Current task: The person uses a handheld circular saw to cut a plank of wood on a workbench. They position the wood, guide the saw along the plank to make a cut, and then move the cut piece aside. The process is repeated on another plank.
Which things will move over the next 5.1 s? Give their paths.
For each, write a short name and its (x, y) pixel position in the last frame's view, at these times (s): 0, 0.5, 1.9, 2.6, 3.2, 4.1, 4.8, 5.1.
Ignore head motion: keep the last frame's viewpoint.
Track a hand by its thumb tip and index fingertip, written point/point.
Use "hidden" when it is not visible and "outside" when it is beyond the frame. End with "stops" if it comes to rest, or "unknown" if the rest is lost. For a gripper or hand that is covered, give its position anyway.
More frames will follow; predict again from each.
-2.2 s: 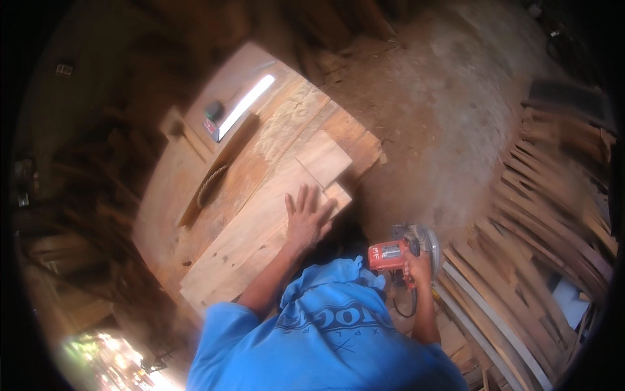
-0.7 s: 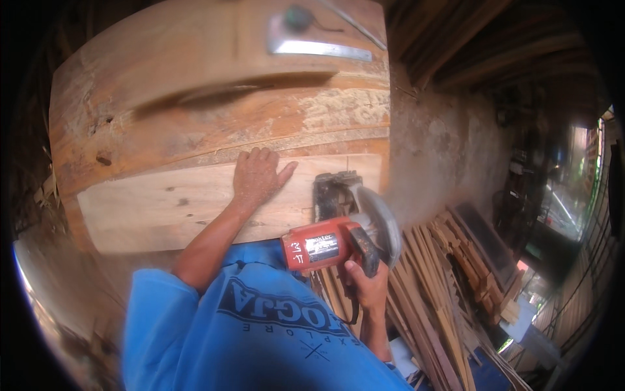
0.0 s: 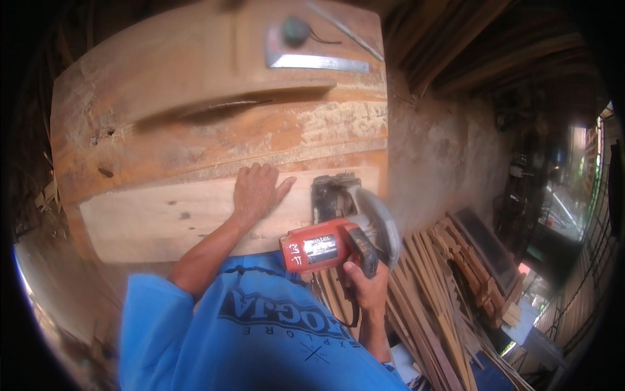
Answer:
red handheld circular saw: (342, 236) (342, 218) (341, 172) (356, 242) (346, 247) (347, 205) (346, 177) (354, 238)
left hand: (291, 181)/(273, 177) (292, 183)/(274, 180) (277, 191)/(276, 182) (290, 176)/(272, 175) (290, 174)/(271, 172) (290, 178)/(272, 179) (278, 182)/(271, 180) (290, 174)/(271, 173)
right hand: (345, 263)/(348, 265) (347, 246)/(351, 247) (352, 194)/(353, 194) (366, 272)/(367, 258) (352, 271)/(353, 275) (359, 226)/(358, 231) (359, 195)/(357, 187) (362, 265)/(364, 254)

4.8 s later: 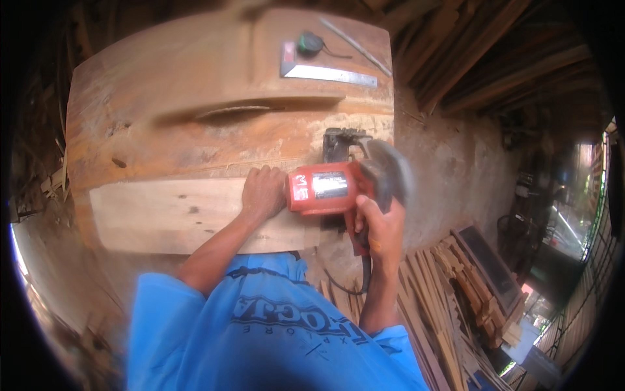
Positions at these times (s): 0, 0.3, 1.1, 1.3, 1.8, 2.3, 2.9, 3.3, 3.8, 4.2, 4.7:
red handheld circular saw: (350, 183) (355, 243) (353, 235) (354, 221) (355, 195) (363, 210) (369, 293) (355, 295) (339, 281) (337, 283) (327, 286)
wide pale plank with knots: (231, 214) (234, 213) (236, 214) (234, 214) (234, 215) (233, 212) (253, 212) (263, 213) (263, 211) (243, 193) (229, 197)
left hand: (286, 187)/(280, 184) (298, 180)/(281, 178) (296, 182)/(280, 179) (297, 182)/(280, 181) (295, 184)/(280, 183) (295, 180)/(280, 178) (317, 186)/(306, 160) (376, 218)/(406, 173) (279, 176)/(268, 141) (234, 208)/(213, 174) (243, 198)/(226, 161)
right hand: (361, 200)/(360, 193) (362, 269)/(364, 260) (359, 256)/(360, 263) (363, 241)/(363, 248) (367, 212)/(365, 206) (378, 237)/(377, 231) (374, 302)/(372, 296) (359, 299)/(356, 302) (345, 277)/(341, 283) (333, 274)/(330, 280) (324, 275)/(322, 278)

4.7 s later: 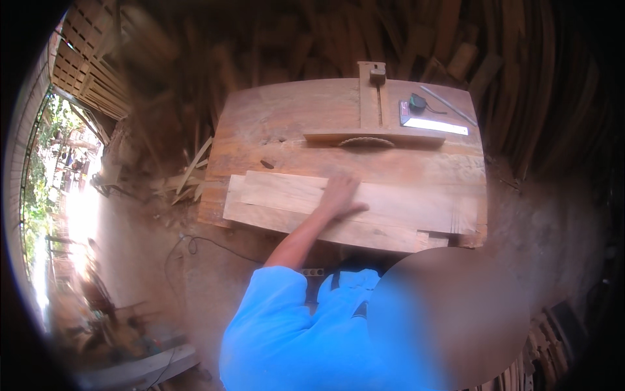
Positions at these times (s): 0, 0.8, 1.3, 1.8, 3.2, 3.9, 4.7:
red handheld circular saw: (415, 331) (397, 333) (398, 331) (400, 324) (401, 324) (405, 323) (408, 323)
wide pale plank with knots: (356, 201) (371, 197) (377, 207) (384, 207) (389, 211) (385, 195) (383, 195)
left hand: (366, 208)/(358, 179) (361, 194)/(347, 181) (347, 219)/(347, 202) (351, 221)/(362, 197) (331, 220)/(352, 205) (349, 220)/(357, 185) (347, 241)/(357, 212)
right hand: (415, 320)/(413, 322) (394, 321)/(389, 324) (397, 318)/(392, 322) (396, 312)/(391, 320) (389, 308)/(394, 312) (393, 313)/(394, 320) (398, 316)/(396, 320)

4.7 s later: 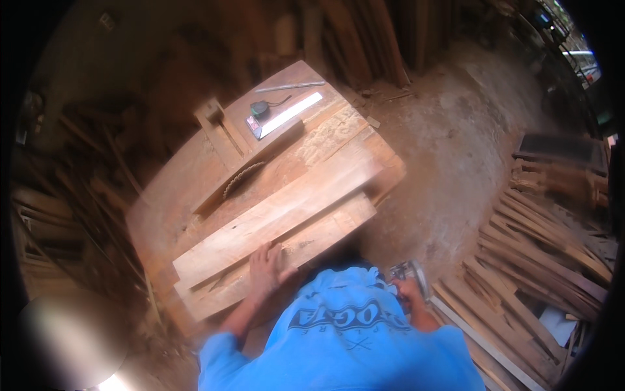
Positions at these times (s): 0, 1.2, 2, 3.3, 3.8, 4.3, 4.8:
red handheld circular saw: (407, 280) (408, 275) (411, 268) (415, 265) stops
orange-toned wooden plank: (285, 254) (286, 253) (291, 243) (296, 248) (300, 253) stops
left hand: (291, 270)/(277, 243) (296, 267)/(290, 237) (300, 243)/(281, 208) (203, 279)/(194, 288) (199, 291)/(194, 291) (199, 292)/(195, 293) (344, 250)/(331, 216)
right hand: (394, 282)/(396, 286) (395, 278)/(396, 276) (397, 274)/(398, 270) (404, 270)/(403, 268) (402, 276)/(405, 258) (402, 274)/(403, 266) (402, 274)/(401, 266)

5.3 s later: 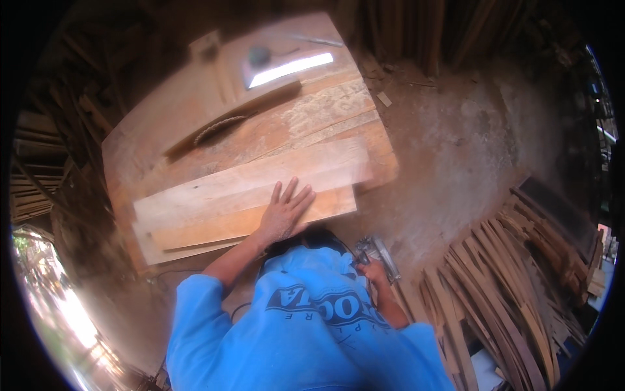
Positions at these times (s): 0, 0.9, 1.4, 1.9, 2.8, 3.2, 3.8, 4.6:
red handheld circular saw: (375, 259) (374, 258) (390, 254) (359, 259) (324, 242) stops
orange-toned wooden plank: (257, 219) (256, 219) (256, 219) (245, 225) (236, 226) (238, 227) stops
left hand: (306, 227)/(313, 193) (306, 224)/(312, 192) (286, 231)/(291, 198) (289, 229)/(297, 198) (296, 237)/(304, 202) (299, 236)/(305, 202) (301, 233)/(307, 203) (301, 239)/(308, 208)
right hand: (356, 266)/(361, 256) (356, 264)/(359, 256) (392, 252)/(392, 256) (364, 284)/(371, 276) (324, 270)/(332, 268) (326, 270)/(334, 269) (326, 271)/(333, 274) (323, 274)/(331, 277)

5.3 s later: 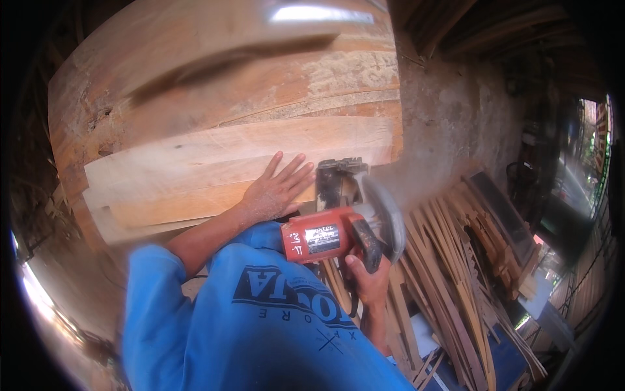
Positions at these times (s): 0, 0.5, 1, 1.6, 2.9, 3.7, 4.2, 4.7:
red handheld circular saw: (344, 223) (345, 221) (345, 219) (345, 214) hidden (344, 191) (344, 187) (344, 183)

